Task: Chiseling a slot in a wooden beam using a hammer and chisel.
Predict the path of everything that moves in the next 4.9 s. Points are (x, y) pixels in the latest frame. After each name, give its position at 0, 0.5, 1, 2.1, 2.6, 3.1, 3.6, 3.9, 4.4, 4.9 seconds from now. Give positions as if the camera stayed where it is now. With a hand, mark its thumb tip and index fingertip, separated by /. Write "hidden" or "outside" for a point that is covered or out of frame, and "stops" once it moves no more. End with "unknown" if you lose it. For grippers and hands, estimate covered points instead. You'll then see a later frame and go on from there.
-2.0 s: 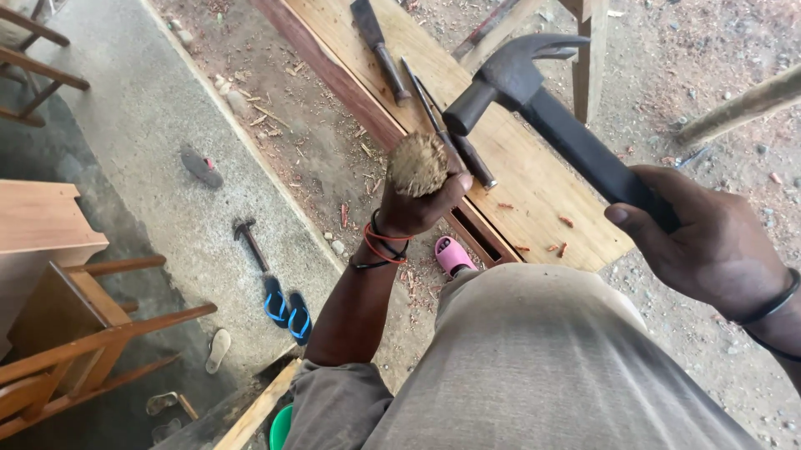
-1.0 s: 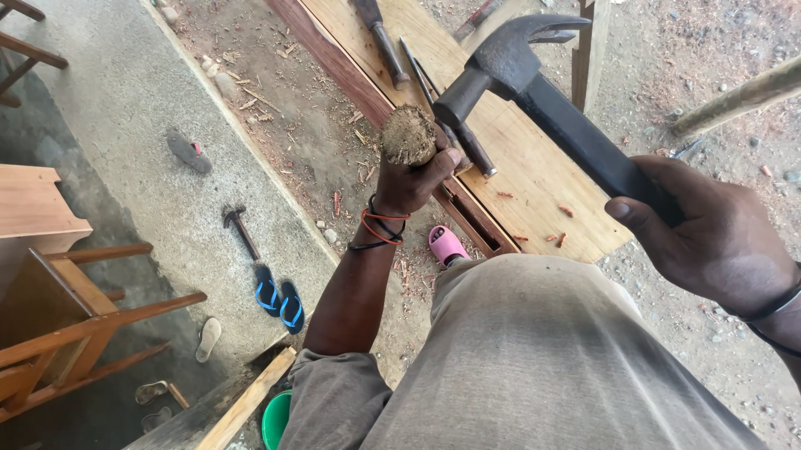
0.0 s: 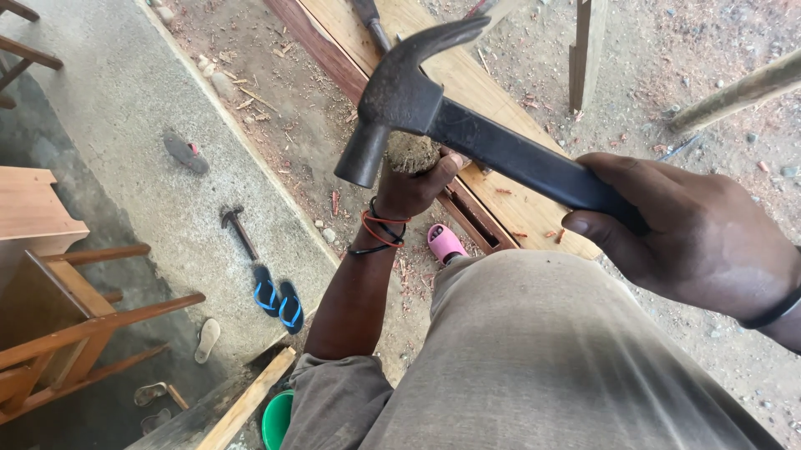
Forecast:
left hand: (457, 161)/(452, 161) (458, 163)/(455, 159) (456, 157)/(449, 155) (450, 150)/(450, 158) (455, 152)/(451, 145) (453, 157)/(450, 149) (454, 158)/(447, 155) stops
right hand: (568, 231)/(584, 166) (570, 235)/(584, 169) (581, 231)/(596, 164) (573, 232)/(584, 169) (565, 233)/(579, 173) (562, 235)/(578, 175) (559, 235)/(573, 181) (573, 240)/(590, 173) (578, 246)/(593, 176) (566, 249)/(583, 185)

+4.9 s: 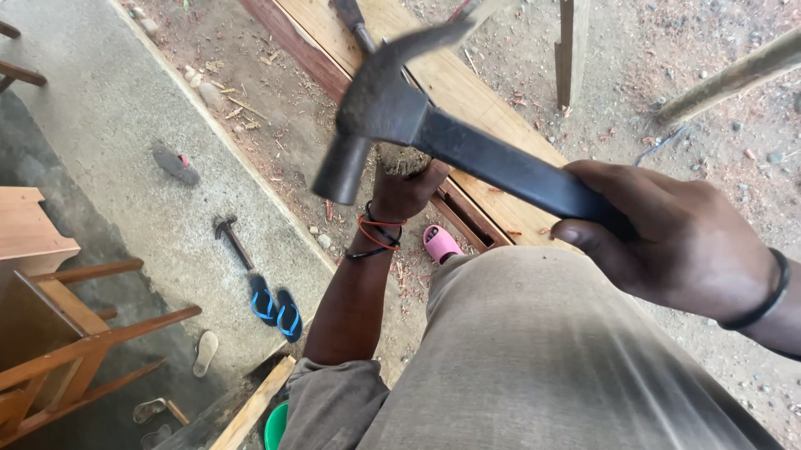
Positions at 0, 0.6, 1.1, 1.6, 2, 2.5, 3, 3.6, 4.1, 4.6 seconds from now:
claw hammer with black handle: (486, 156) (493, 158) (492, 166) (499, 183) (537, 145) (532, 144) (516, 155) (516, 161) (527, 169) (603, 167)
wide chisel with frayed wooden handle: (403, 161) (406, 164) (412, 169) (424, 188) (391, 153) (419, 165) (414, 167) (407, 177) (416, 172) (401, 154)
left hand: (447, 163)/(441, 160) (447, 166)/(444, 158) (447, 171)/(440, 154) (458, 181)/(443, 148) (446, 153)/(439, 156) (458, 161)/(456, 153) (451, 165)/(447, 166) (447, 173)/(443, 149) (449, 172)/(439, 147) (434, 157)/(421, 143)
right hand: (559, 243)/(573, 179) (564, 242)/(580, 181) (549, 241)/(560, 186) (563, 249)/(574, 191) (597, 230)/(613, 174) (591, 234)/(604, 175) (576, 242)/(589, 179) (574, 248)/(583, 179) (565, 238)/(573, 186) (607, 222)/(616, 198)

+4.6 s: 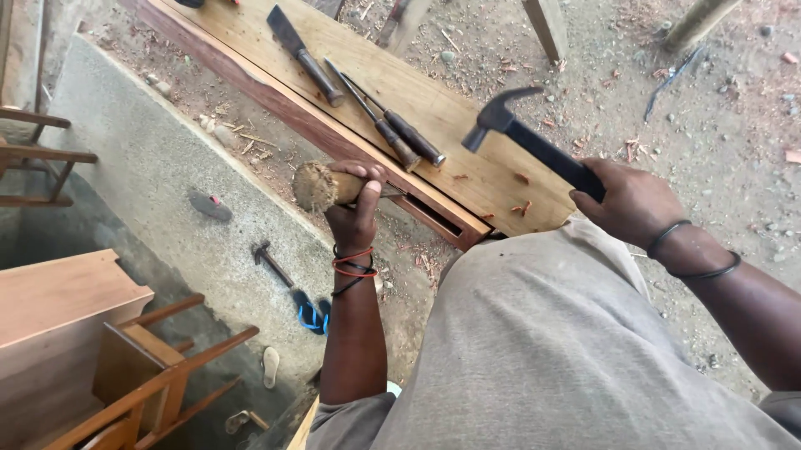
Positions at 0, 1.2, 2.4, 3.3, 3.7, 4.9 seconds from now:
claw hammer with black handle: (541, 150) (558, 166) (548, 170) (523, 187) (523, 187) (472, 214)
wide chisel with frayed wooden handle: (344, 189) (354, 191) (312, 257) (410, 263) (427, 257) (268, 307)
left hand: (377, 182)/(360, 173) (415, 196)/(406, 188) (397, 206)/(384, 205) (410, 220)/(407, 222) (378, 213)/(382, 207) (296, 281)/(275, 284)
right hand: (573, 195)/(581, 166) (577, 202)/(578, 171) (580, 198)/(581, 165) (535, 213)/(531, 186) (477, 315)/(449, 295) (515, 235)/(514, 202)

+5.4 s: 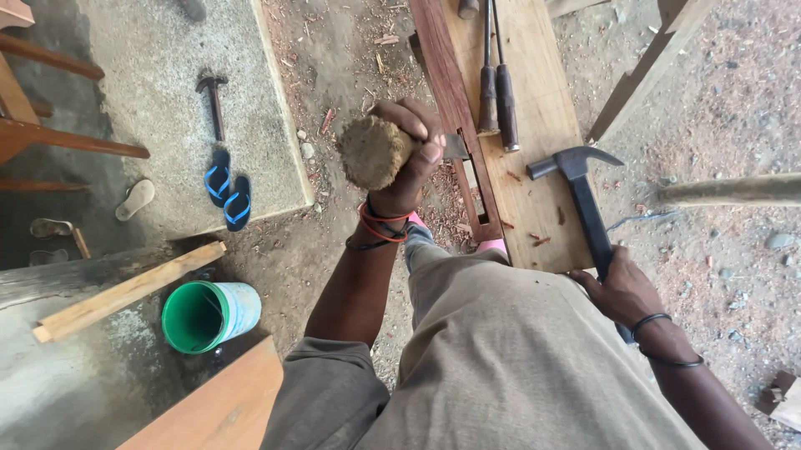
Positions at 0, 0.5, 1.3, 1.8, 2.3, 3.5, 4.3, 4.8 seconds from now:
claw hammer with black handle: (591, 222) (593, 220) (592, 218) (591, 215) (592, 216) (671, 161) (643, 125) (642, 136)
wide chisel with frayed wooden handle: (394, 150) (396, 151) (387, 146) (377, 144) (389, 140) (456, 118) (477, 110) (478, 107)
left hand: (437, 145)/(415, 130) (436, 145)/(418, 135) (423, 141)/(408, 131) (411, 140)/(399, 132) (431, 131)/(414, 122) (496, 116)/(492, 104) (504, 119)/(482, 81) (505, 117)/(483, 82)
right hand: (572, 273)/(614, 258) (573, 272)/(616, 250) (573, 271)/(616, 250) (572, 270)/(618, 249) (573, 270)/(618, 248) (657, 234)/(680, 220) (682, 258)/(680, 198) (661, 254)/(708, 183)

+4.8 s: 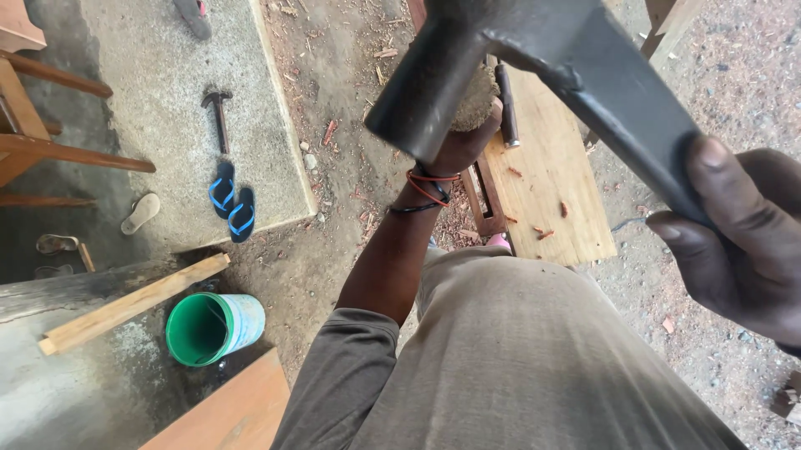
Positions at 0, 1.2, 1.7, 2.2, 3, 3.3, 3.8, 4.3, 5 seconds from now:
claw hammer with black handle: (619, 100) (596, 116) (558, 123) (537, 135) (571, 125) (530, 140) (562, 122) (597, 125) (605, 130)
wide chisel with frayed wooden handle: (473, 105) (463, 104) (454, 111) (453, 118) (453, 112) (452, 123) (459, 112) (419, 115) (425, 114)
left hand: (498, 114)/(476, 81) (489, 111)/(466, 79) (484, 110)/(464, 82) (489, 112)/(475, 85) (484, 113)/(460, 84) (488, 117)/(477, 86) (488, 122)/(471, 89) (461, 120)/(456, 116) (463, 113)/(453, 108)
right hand: (651, 223)/(686, 145) (629, 225)/(652, 158) (613, 225)/(619, 152) (596, 232)/(587, 157) (611, 228)/(637, 147) (591, 219)/(594, 149) (604, 212)/(639, 138) (623, 225)/(646, 157) (631, 223)/(655, 153)

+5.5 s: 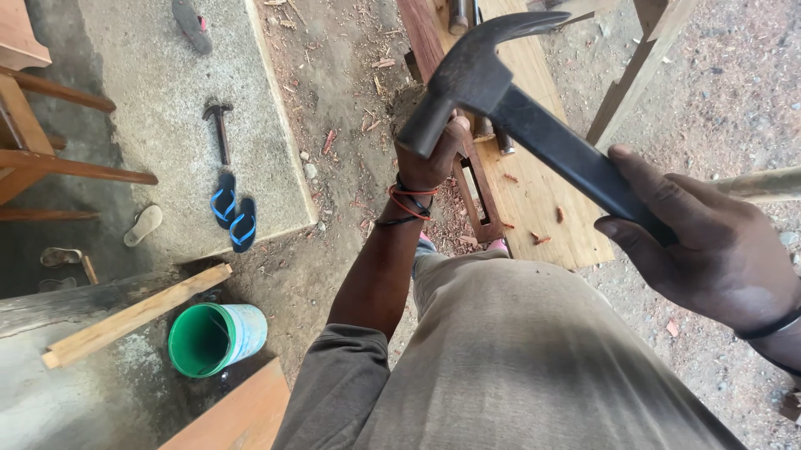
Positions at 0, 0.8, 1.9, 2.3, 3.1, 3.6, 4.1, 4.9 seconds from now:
claw hammer with black handle: (557, 148) (524, 153) (526, 147) (529, 142) (524, 148) (523, 148) (516, 154) (552, 144)
wide chisel with frayed wooden handle: (411, 110) (427, 140) (427, 137) (429, 135) (433, 138) stops
left hand: (460, 124)/(457, 115) (462, 127)/(443, 104) (464, 131)/(441, 107) (473, 131)/(453, 105) stops
right hand: (604, 234)/(620, 153) (588, 244)/(581, 169) (594, 246)/(587, 172) (595, 245)/(589, 171) (590, 243)/(581, 170) (590, 243)/(581, 167) (587, 246)/(571, 170) (596, 241)/(629, 150)

